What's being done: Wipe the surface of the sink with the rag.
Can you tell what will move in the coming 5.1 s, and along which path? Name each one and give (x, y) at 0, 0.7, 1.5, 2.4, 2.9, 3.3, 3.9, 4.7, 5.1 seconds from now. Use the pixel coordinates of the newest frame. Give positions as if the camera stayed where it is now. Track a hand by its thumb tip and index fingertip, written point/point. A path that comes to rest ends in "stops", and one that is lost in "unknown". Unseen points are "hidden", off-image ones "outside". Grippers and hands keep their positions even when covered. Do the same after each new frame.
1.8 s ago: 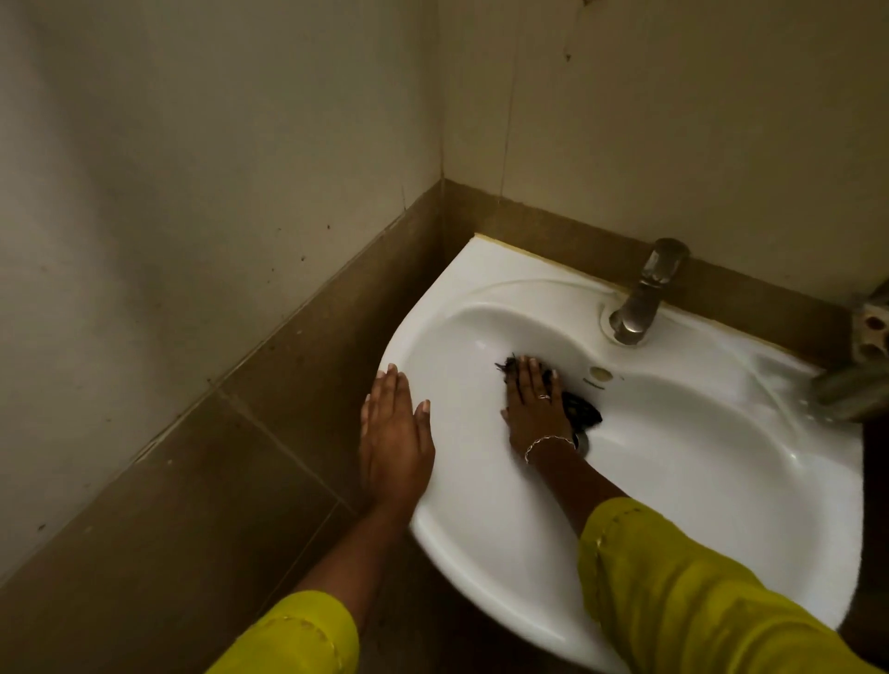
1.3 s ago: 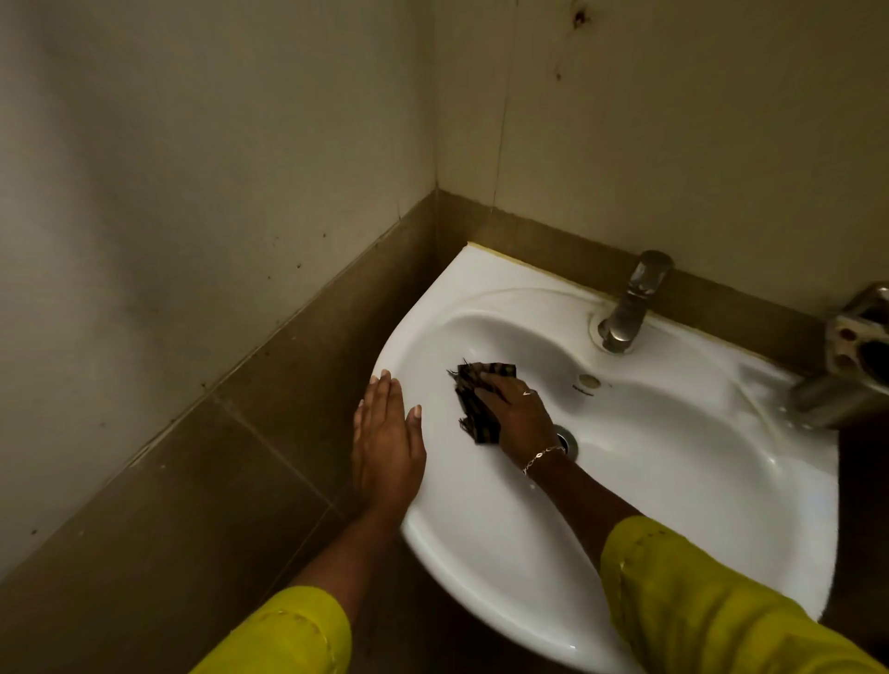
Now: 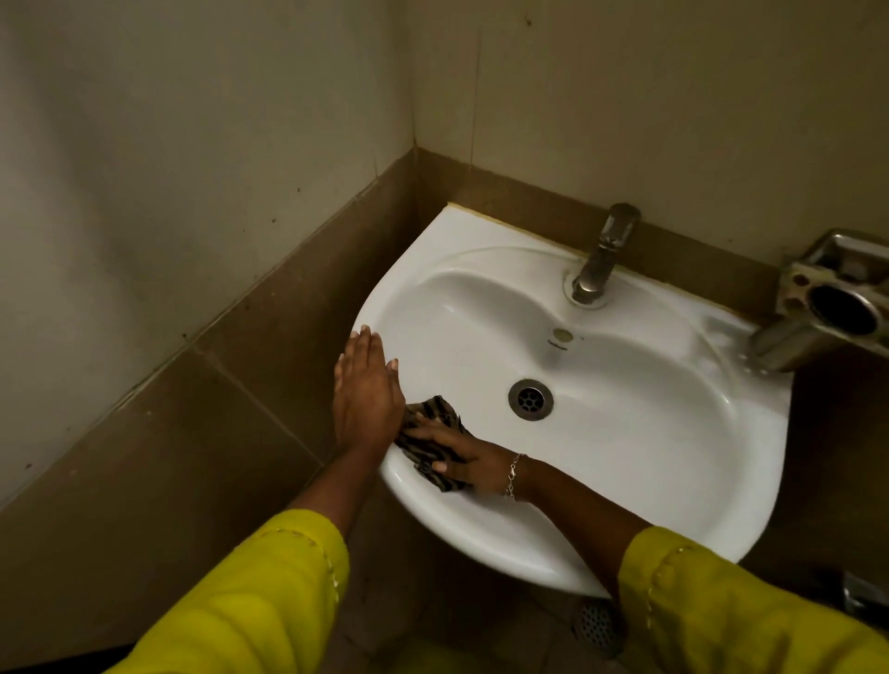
dark checkered rag: (435, 442) (597, 507) (625, 370) (571, 355) (604, 421) (498, 472) (440, 373) (485, 404) (514, 461)
right hand: (431, 467)/(410, 432) (601, 524)/(553, 500) (690, 408)/(644, 396) (612, 387)/(578, 370) (590, 444)/(564, 409) (488, 499)/(473, 459) (443, 394)/(425, 370) (470, 418)/(467, 383) (504, 477)/(490, 447)

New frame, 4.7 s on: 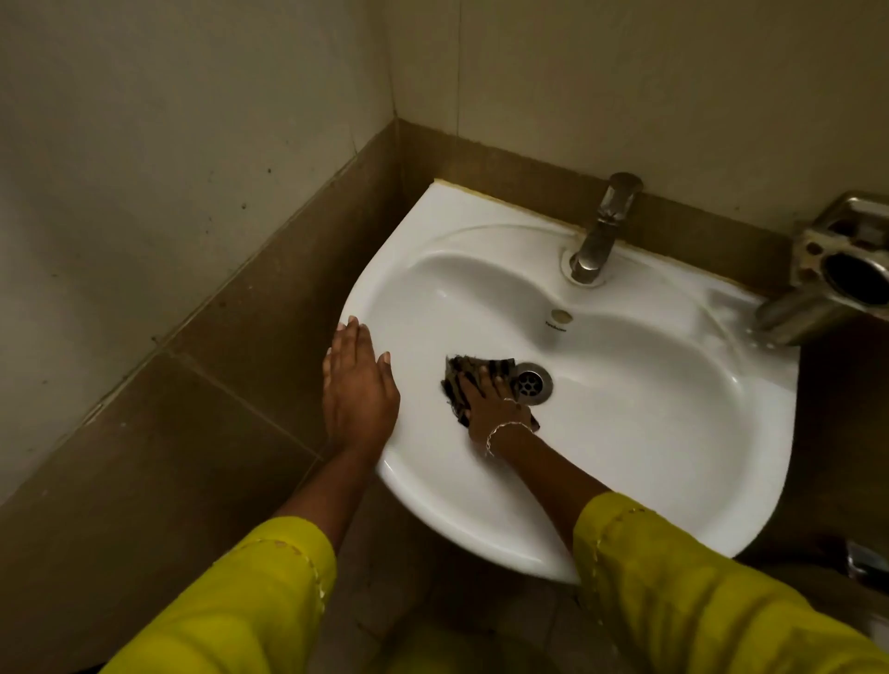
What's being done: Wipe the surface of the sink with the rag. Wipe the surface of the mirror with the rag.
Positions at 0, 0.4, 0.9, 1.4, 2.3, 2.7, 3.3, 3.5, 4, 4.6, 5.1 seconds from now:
dark checkered rag: (482, 391) (516, 448) (590, 388) (554, 359) (484, 428) (520, 401) (647, 293) (888, 30) hidden hidden hidden
left hand: (380, 354)/(358, 323) (380, 355)/(358, 324) (388, 354)/(359, 326) (384, 355)/(359, 326) (385, 354)/(358, 325) (386, 354)/(357, 321) (482, 243)/(458, 192) outside unknown
right hand: (468, 406)/(463, 369) (506, 467)/(490, 434) (612, 452)/(579, 411) (580, 410)/(555, 379) (486, 412)/(465, 395) (541, 386)/(511, 364) (728, 347)/(665, 247) unknown

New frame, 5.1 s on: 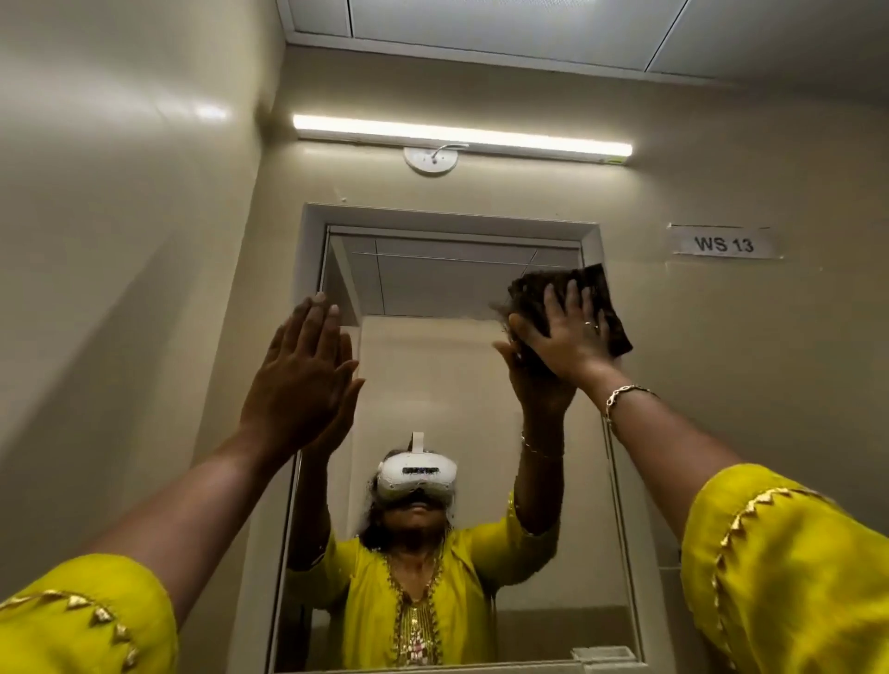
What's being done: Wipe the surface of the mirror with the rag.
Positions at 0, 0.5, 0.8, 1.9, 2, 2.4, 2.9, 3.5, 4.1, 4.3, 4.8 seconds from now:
dark checkered rag: (569, 314) (566, 316) (559, 288) (435, 278) (423, 277) (364, 269) (385, 282) (531, 288) (514, 295) (457, 291) (367, 278)
left hand: (354, 361)/(328, 306) (360, 362)/(319, 314) (328, 351)/(291, 316) (309, 374)/(276, 359) (310, 374)/(277, 365) (308, 373)/(276, 365) (309, 373)/(280, 367) (306, 373)/(278, 376) (306, 374)/(278, 374) (308, 374)/(281, 371) (307, 374)/(279, 367)
right hand: (521, 313)/(549, 282) (534, 319)/(548, 277) (530, 286)/(547, 249) (398, 271)/(426, 232) (383, 269)/(410, 231) (323, 270)/(337, 226) (344, 288)/(353, 242) (497, 289)/(506, 247) (477, 284)/(499, 247) (419, 283)/(441, 244) (326, 278)/(343, 236)

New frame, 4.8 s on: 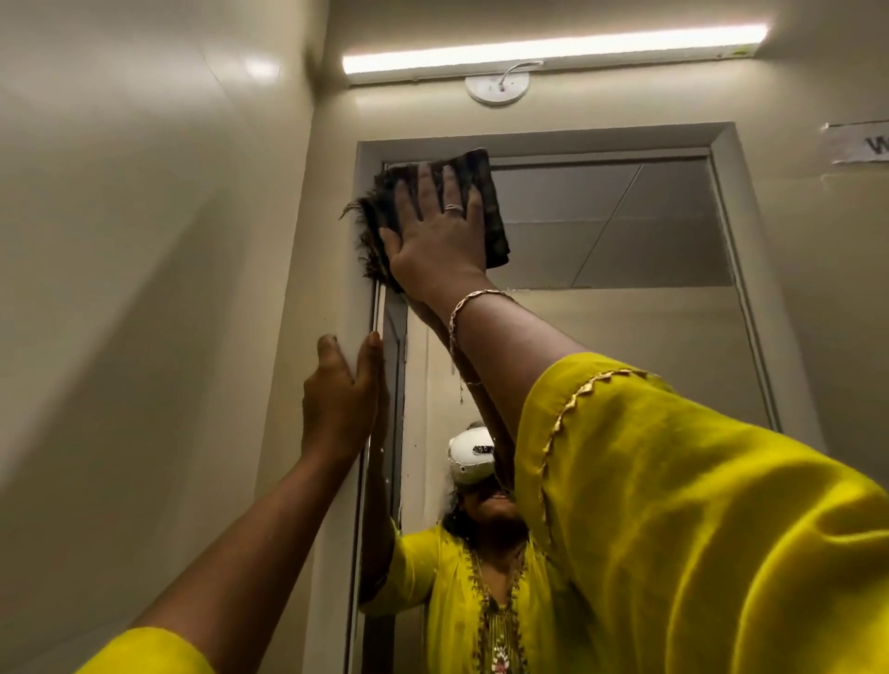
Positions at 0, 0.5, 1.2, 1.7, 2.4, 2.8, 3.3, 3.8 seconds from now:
dark checkered rag: (433, 220) (449, 231) (690, 239) (632, 264) (425, 284) (501, 298) (704, 297) (640, 315)
left hand: (372, 333)/(341, 329) (372, 334)/(341, 327) (372, 334)/(356, 348) (368, 351)/(329, 335) (363, 384)/(351, 439) (355, 391)/(352, 441) stops
right hand: (386, 222)/(402, 172) (406, 239)/(415, 185) (639, 239)/(651, 188) (581, 257)/(608, 207) (371, 291)/(395, 233) (450, 303)/(465, 248) (652, 293)/(669, 247) (583, 307)/(614, 258)

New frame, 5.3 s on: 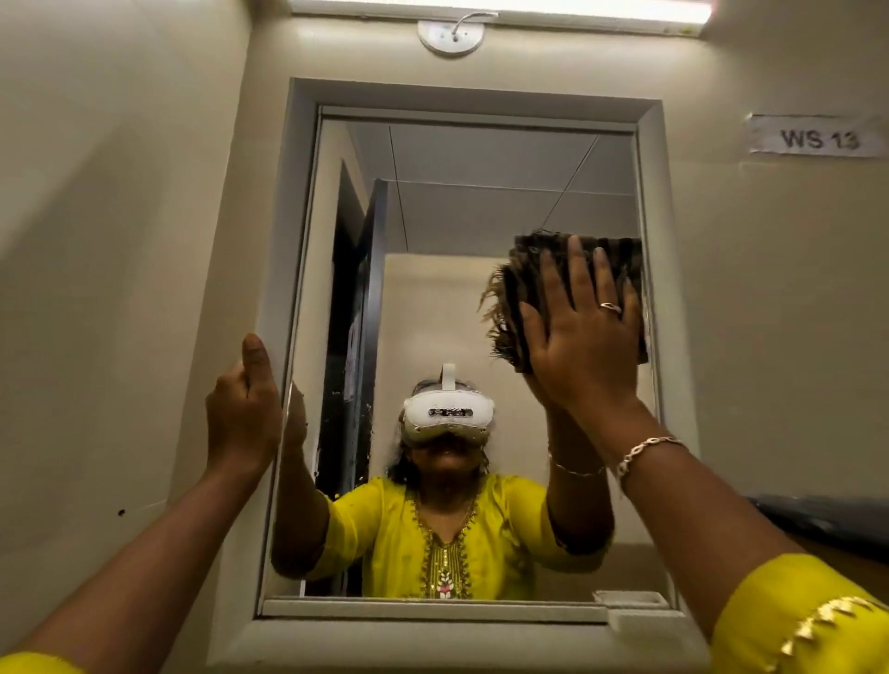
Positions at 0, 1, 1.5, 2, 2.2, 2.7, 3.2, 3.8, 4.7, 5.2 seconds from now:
dark checkered rag: (572, 302) (404, 321) (347, 318) (497, 338) (560, 344) (616, 357) (392, 379) (402, 389) (611, 433) (382, 446)
left hand: (251, 337)/(283, 387) (241, 337)/(280, 390) (244, 336)/(282, 398) (248, 337)/(279, 399) (248, 336)/(279, 398) (241, 336)/(278, 399) (229, 339)/(286, 372) (236, 339)/(272, 399) (246, 339)/(286, 389) (239, 348)/(272, 404)
right hand: (528, 298)/(548, 251) (354, 327)/(384, 276) (299, 330)/(322, 285) (451, 348)/(466, 295) (515, 346)/(529, 295) (563, 342)/(597, 299) (339, 384)/(372, 327) (354, 401)/(375, 341) (554, 420)/(593, 369) (328, 457)/(360, 390)

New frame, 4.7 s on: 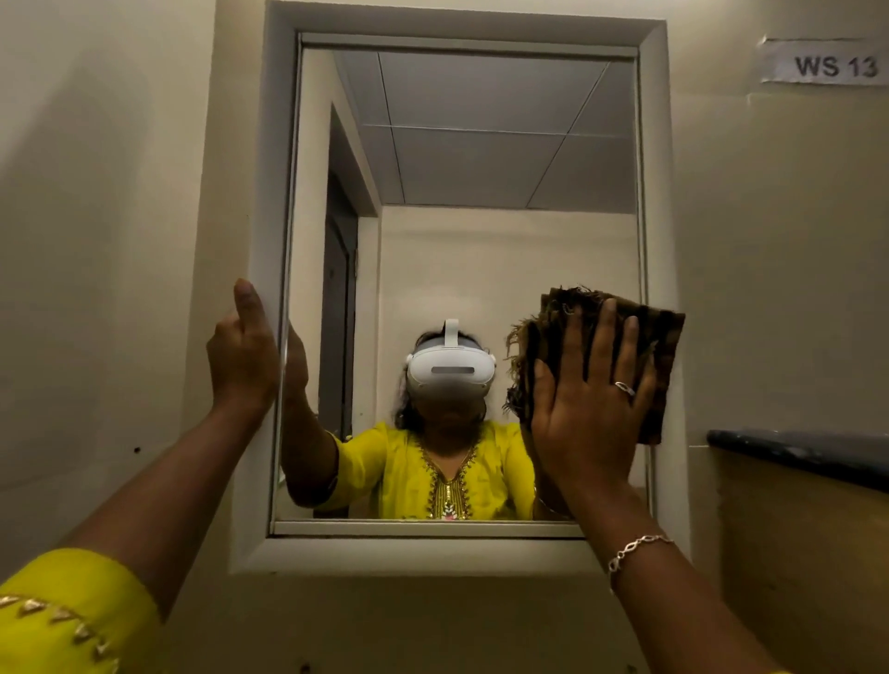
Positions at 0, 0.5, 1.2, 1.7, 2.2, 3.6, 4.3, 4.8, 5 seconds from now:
dark checkered rag: (599, 368) (378, 384) (403, 400) (589, 418) (545, 426) (620, 437) (379, 446) (345, 474) (361, 480)
left hand: (240, 281)/(282, 330) (233, 290)/(270, 345) (225, 395)/(267, 444) (228, 399)/(265, 452) (223, 405)/(254, 446) (219, 406)/(263, 454) (213, 408)/(241, 445) (214, 407)/(242, 443) (224, 408)/(251, 455)
right hand: (544, 357)/(583, 307) (326, 394)/(355, 332) (355, 416)/(371, 355) (545, 422)/(563, 364) (482, 426)/(521, 370) (569, 434)/(597, 380) (325, 488)/(332, 418) (354, 528)/(294, 502) (368, 519)/(317, 514)

